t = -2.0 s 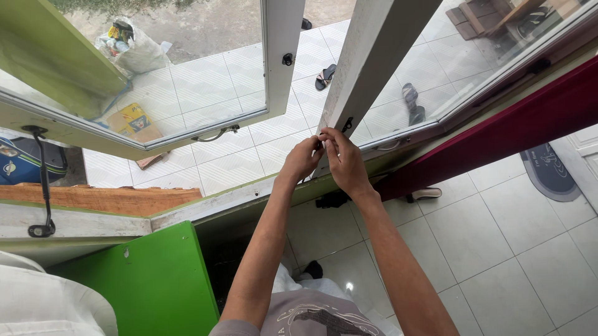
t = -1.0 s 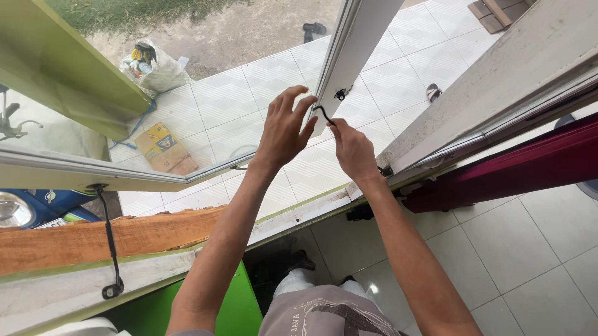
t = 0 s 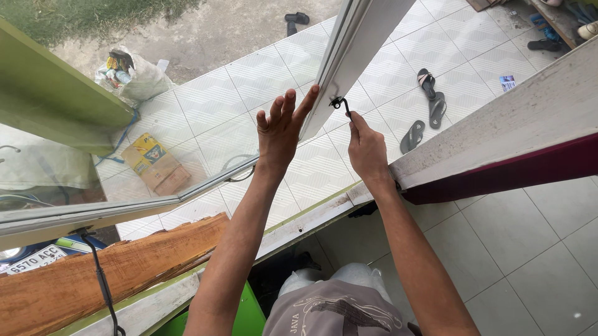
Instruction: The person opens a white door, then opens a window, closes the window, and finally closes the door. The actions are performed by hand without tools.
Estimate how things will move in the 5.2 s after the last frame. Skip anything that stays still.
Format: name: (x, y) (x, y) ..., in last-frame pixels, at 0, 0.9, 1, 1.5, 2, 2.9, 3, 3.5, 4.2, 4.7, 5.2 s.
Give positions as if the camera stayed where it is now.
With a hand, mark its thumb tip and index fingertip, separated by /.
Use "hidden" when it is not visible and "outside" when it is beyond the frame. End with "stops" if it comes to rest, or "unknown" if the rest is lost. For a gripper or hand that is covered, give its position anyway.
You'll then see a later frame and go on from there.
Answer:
white-framed glass window sash: (182, 98) (185, 94) (185, 96) (254, 163) stops
black metal window stay hook: (349, 115) (347, 117) (347, 118) (337, 135) (326, 119) stops
left hand: (268, 115)/(317, 91) (273, 109)/(320, 90) (276, 104)/(318, 90) (330, 154)/(336, 125) (396, 206)/(406, 196) (493, 182)/(496, 176) (491, 173)/(495, 166) (484, 150)/(488, 143) (511, 155)/(507, 148) (482, 163)/(478, 156) (473, 159)/(471, 149)
right hand: (352, 122)/(350, 112) (348, 126)/(350, 119) (348, 130)/(351, 118) (349, 168)/(342, 154) (462, 198)/(447, 189) (542, 169)/(529, 158) (538, 154)/(525, 145) (540, 123)/(529, 117) (569, 113)/(555, 116) (529, 122)/(519, 125) (499, 124)/(492, 125)

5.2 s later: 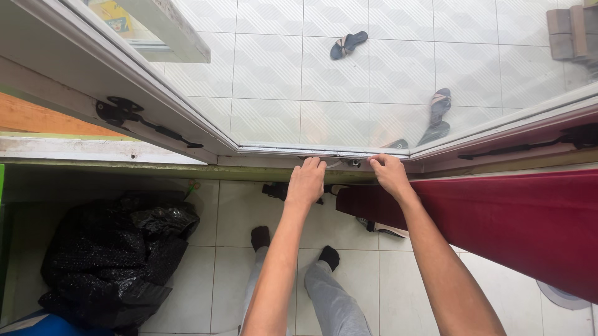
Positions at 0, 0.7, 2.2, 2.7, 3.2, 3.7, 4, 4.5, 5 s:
white-framed glass window sash: (327, 65) (327, 65) (327, 65) (330, 53) (332, 26) outside outside outside outside
black metal window stay hook: (163, 131) (163, 131) (163, 131) (163, 131) (163, 131) (176, 115) (175, 109) (163, 86) (104, 45)
left hand: (318, 179)/(322, 167) (328, 173)/(328, 159) (324, 170)/(327, 156) (321, 180)/(326, 155) (271, 152)/(265, 125) (216, 142)/(209, 124) (210, 128)/(210, 120) (202, 96)/(196, 88) (159, 70)/(157, 73)
right hand: (372, 159)/(370, 158) (367, 155)/(369, 154) (361, 158)/(370, 154) (365, 156)/(372, 153) (325, 132)/(331, 120) (239, 83)/(238, 66) (236, 69)/(236, 67) (218, 31)/(218, 28) (207, 6)/(206, 2)

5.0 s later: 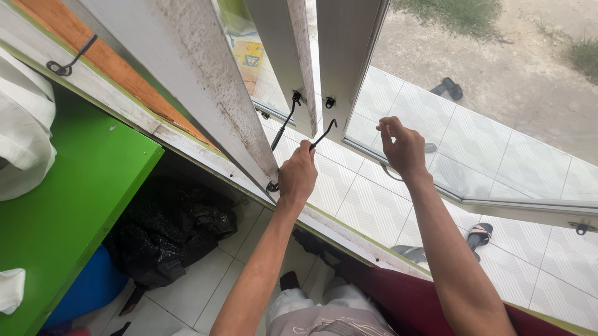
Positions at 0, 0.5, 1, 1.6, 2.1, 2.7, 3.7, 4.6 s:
white-framed glass window sash: (472, 103) (472, 105) (468, 105) (470, 103) (479, 111) (479, 113) (488, 101) (488, 101)
black metal window stay hook: (311, 147) (309, 139) (307, 132) (305, 133) (309, 132) (312, 107) stops
black metal window stay hook: outside outside outside outside outside outside outside (525, 299)
left hand: (313, 151)/(307, 149) (310, 142)/(304, 141) (307, 135)/(301, 134) (305, 136)/(300, 137) (308, 139)/(302, 132) (309, 153)/(299, 124) (454, 241)/(458, 239) (501, 304)/(522, 294)
right hand: (382, 126)/(382, 123) (384, 126)/(385, 124) (375, 131)/(377, 128) (377, 132)/(377, 126) (377, 135)/(376, 128) (399, 149)/(400, 138) (517, 249)/(506, 242) (569, 298)/(572, 293)

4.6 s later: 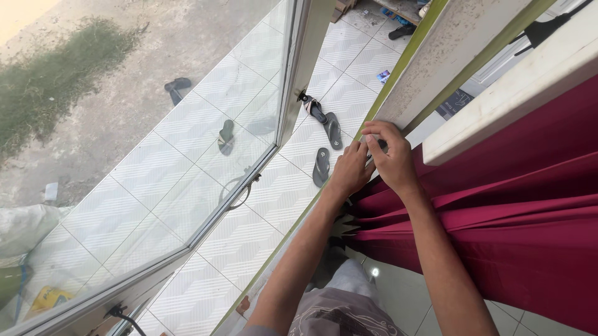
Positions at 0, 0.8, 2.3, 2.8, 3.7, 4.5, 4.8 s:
white-framed glass window sash: (159, 140) (159, 140) (161, 112) (160, 113) (159, 114) (146, 123) (146, 123)
black metal window stay hook: (369, 157) (343, 151) (349, 102) (344, 106) (343, 114) (349, 131) (349, 131)
left hand: (375, 163)/(369, 144) (326, 157)/(323, 155) (294, 125)/(306, 98) (291, 127)/(307, 98) (287, 125)/(304, 98) (322, 185)/(326, 173) (359, 228)/(351, 238)
right hand: (368, 136)/(365, 131) (361, 137)/(362, 125) (342, 94)/(341, 91) (336, 102)/(336, 101) (329, 124)/(337, 99) (342, 205)/(345, 179) (391, 256)/(375, 239)

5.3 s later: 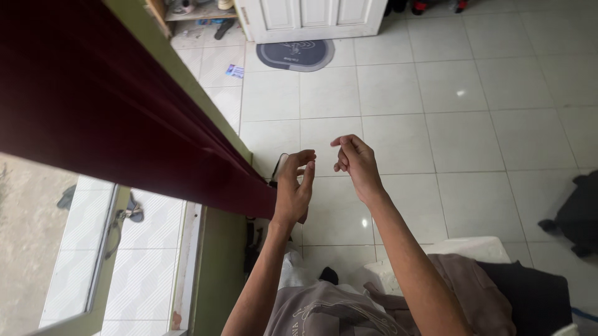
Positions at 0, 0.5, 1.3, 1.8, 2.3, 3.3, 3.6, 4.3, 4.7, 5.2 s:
white paneled door: (313, 17) (313, 17) (313, 17) (313, 17) (313, 17) (313, 17) outside outside outside outside
left hand: (311, 161)/(313, 153) (394, 81)/(388, 75) outside outside outside outside outside outside outside outside
right hand: (343, 138)/(332, 148) (450, 73)/(433, 71) outside outside outside outside outside outside outside outside

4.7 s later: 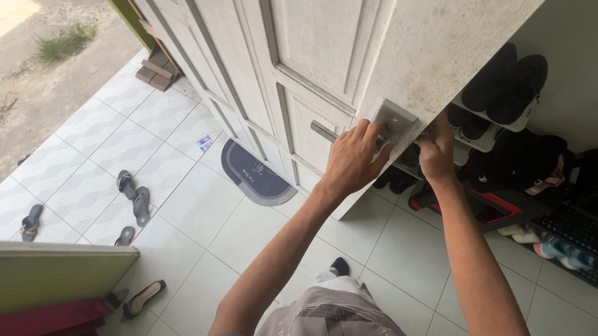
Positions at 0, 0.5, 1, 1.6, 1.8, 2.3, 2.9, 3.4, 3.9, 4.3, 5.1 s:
white paneled door: (313, 89) (298, 110) (201, 142) (35, 192) (7, 182) outside outside outside outside outside outside
left hand: (393, 147)/(381, 133) (330, 165)/(318, 165) (227, 242)/(181, 201) (37, 272)/(19, 262) outside outside outside outside outside outside outside
right hand: (420, 133)/(418, 101) (381, 147)/(363, 141) (239, 185)/(231, 179) (86, 241)/(76, 248) (47, 248)/(47, 248) outside outside outside outside outside outside

